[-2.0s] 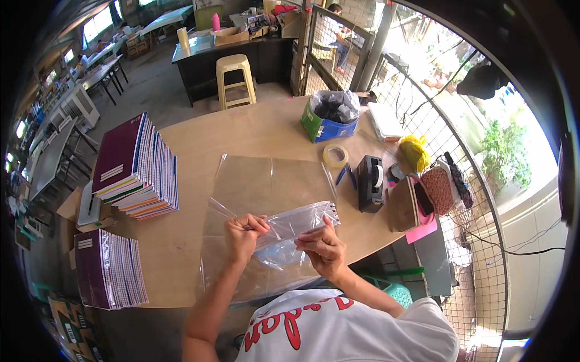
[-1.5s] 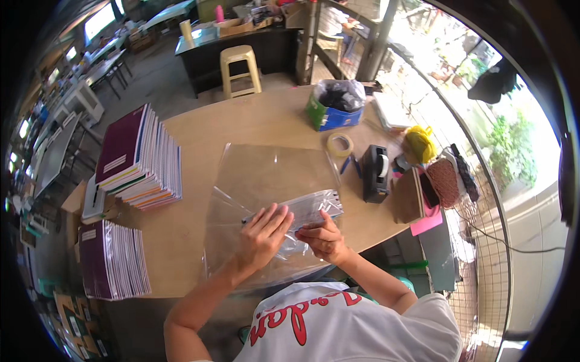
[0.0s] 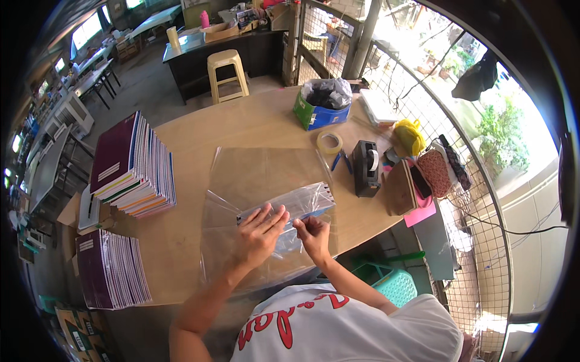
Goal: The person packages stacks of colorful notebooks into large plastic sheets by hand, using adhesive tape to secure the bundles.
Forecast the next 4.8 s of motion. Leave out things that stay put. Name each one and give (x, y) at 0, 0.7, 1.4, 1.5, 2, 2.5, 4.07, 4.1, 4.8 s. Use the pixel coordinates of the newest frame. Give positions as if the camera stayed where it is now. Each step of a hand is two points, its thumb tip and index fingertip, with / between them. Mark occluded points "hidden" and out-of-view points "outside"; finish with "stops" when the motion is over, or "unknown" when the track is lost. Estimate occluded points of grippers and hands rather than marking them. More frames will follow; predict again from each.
plastic-wrapped bundle of notebooks: (286, 214) (304, 207) (273, 217) (276, 217) (278, 214) (277, 216) (279, 218) (279, 219) (282, 228)
left hand: (280, 228)/(286, 214) (303, 219)/(242, 165) (233, 238)/(225, 188) (225, 227)/(234, 182) (266, 240)/(225, 199) (285, 239)/(256, 220) (262, 271)/(278, 226) (262, 273)/(279, 227) (259, 274)/(282, 223)
right hand: (293, 219)/(297, 229) (312, 233)/(278, 231) (326, 211)/(330, 167) (330, 198)/(324, 171) (320, 228)/(320, 170) (348, 238)/(349, 232) (294, 201)/(298, 193) (292, 202)/(296, 194) (277, 213)/(253, 181)

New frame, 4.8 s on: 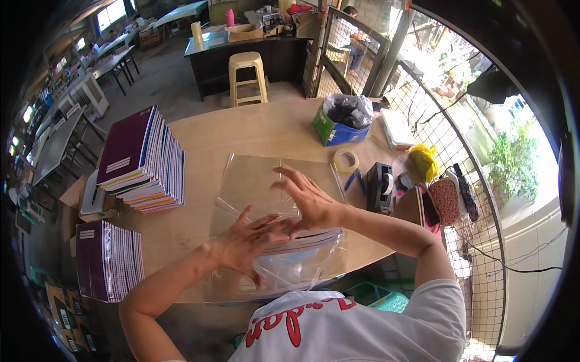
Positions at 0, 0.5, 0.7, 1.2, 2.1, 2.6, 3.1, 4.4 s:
plastic-wrapped bundle of notebooks: (295, 248) (299, 245) (297, 237) (299, 234) (290, 239) (289, 240) (296, 241) (294, 230)
left hand: (266, 291)/(295, 244) (266, 288)/(294, 250) (267, 286)/(289, 245) (262, 283)/(286, 243) (270, 271)/(296, 251) (287, 202)/(282, 183) (292, 267)/(287, 239) (270, 226)/(265, 229)
right hand: (291, 231)/(271, 198) (282, 223)/(289, 194) (362, 168)/(365, 167) (384, 205)/(384, 210) (301, 229)/(307, 169) (360, 234)/(367, 213) (339, 259)/(343, 229) (323, 209)/(330, 210)

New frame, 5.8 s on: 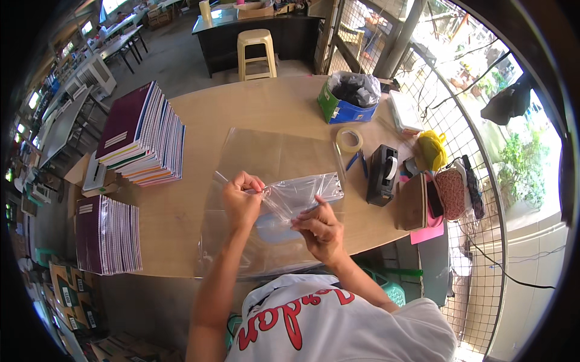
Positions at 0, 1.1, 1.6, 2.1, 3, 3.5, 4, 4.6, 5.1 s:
plastic-wrapped bundle of notebooks: (295, 201) (302, 200) (298, 198) (296, 197) (296, 236) (146, 236) (86, 237) stops
stack of spiral notebooks with maroon and blue covers: (127, 121) (127, 121) (127, 121) (127, 121) (127, 121) (127, 121) (127, 121) (134, 119) (139, 121)
strip of clear tape: hidden hidden (359, 204) (294, 218) hidden hidden hidden hidden hidden
left hand: (260, 190)/(257, 186) (281, 215)/(282, 178) (279, 212)/(279, 179) (280, 211)/(289, 175) (259, 227)/(259, 219) (118, 233)/(114, 231) (69, 227)/(67, 221) (115, 131)/(115, 135) (123, 132)/(125, 134)
right hand: (295, 228)/(294, 226) (389, 184)/(386, 189) (359, 211)/(354, 215) (293, 216)/(293, 227) (332, 206)/(318, 217) (163, 242)/(174, 194) (91, 241)/(100, 208) (146, 111)/(155, 115) (146, 112)/(152, 118)

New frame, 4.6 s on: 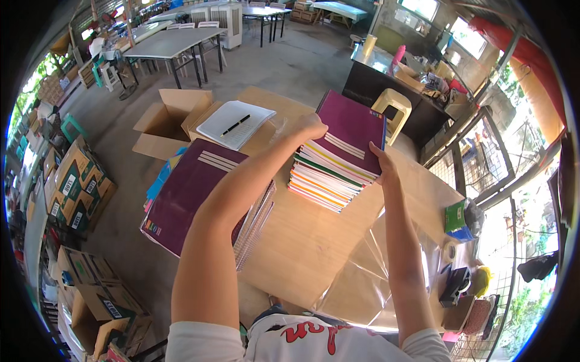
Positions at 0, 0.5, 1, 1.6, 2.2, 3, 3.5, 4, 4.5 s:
stack of spiral notebooks with maroon and blue covers: (350, 134) (352, 139) (378, 182) (418, 304) (435, 296) (424, 290) (418, 293) (422, 294) (415, 295)
left hand: (328, 128)/(315, 127) (329, 133)/(321, 133) (350, 213)/(341, 187) (388, 314)/(390, 284) (439, 301)/(433, 274) (406, 305)/(410, 270) (395, 300)/(402, 275) (398, 302)/(402, 274) (408, 304)/(394, 293)
right hand: (370, 140)/(364, 145) (373, 143)/(364, 148) (403, 196)/(392, 194) (444, 306)/(438, 305) (443, 319)/(433, 312) (422, 310)/(432, 287) (442, 316)/(475, 282) (429, 322)/(470, 291) (437, 273)/(429, 278)

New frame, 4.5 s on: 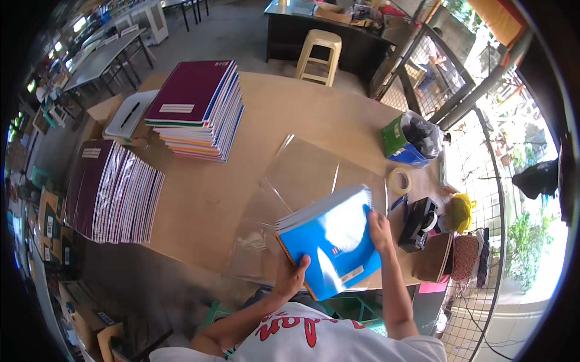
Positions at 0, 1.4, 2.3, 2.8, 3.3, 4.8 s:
stack of spiral notebooks with maroon and blue covers: (332, 244) (323, 221) stops
clear plastic sheet: (306, 213) (306, 213) (320, 228) (317, 236) (319, 218) (310, 216)
left hand: (314, 259)/(302, 244) (308, 241)/(307, 246) (287, 276)/(285, 273) (299, 285)/(309, 274) (250, 159)/(255, 152) (318, 204)/(318, 207)
right hand: (368, 211)/(364, 218) (313, 189)/(331, 189) (289, 305)/(301, 280) (325, 292)/(321, 283) (392, 227)/(391, 229) (346, 202)/(354, 175)

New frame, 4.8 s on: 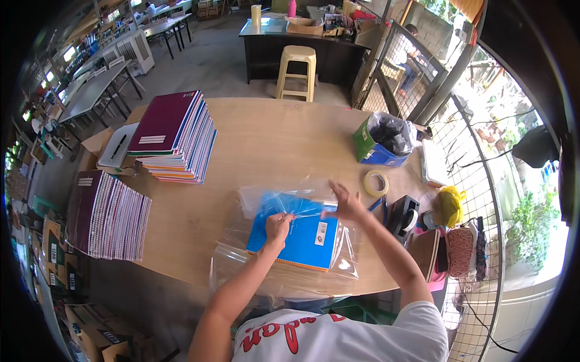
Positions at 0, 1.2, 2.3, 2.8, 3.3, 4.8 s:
clear plastic sheet: (292, 228) (297, 223) (300, 228) (305, 225) (304, 229) (293, 226)
left hand: (291, 214)/(292, 218) (289, 210)/(300, 215) (303, 244)/(283, 223) (284, 270)/(295, 236) (283, 271)/(290, 234) (211, 230)/(196, 217)
right hand: (319, 210)/(325, 184) (355, 252)/(357, 236) (297, 240)/(299, 233) (296, 269)/(307, 243) (412, 241)/(409, 245) (304, 237)/(307, 199)

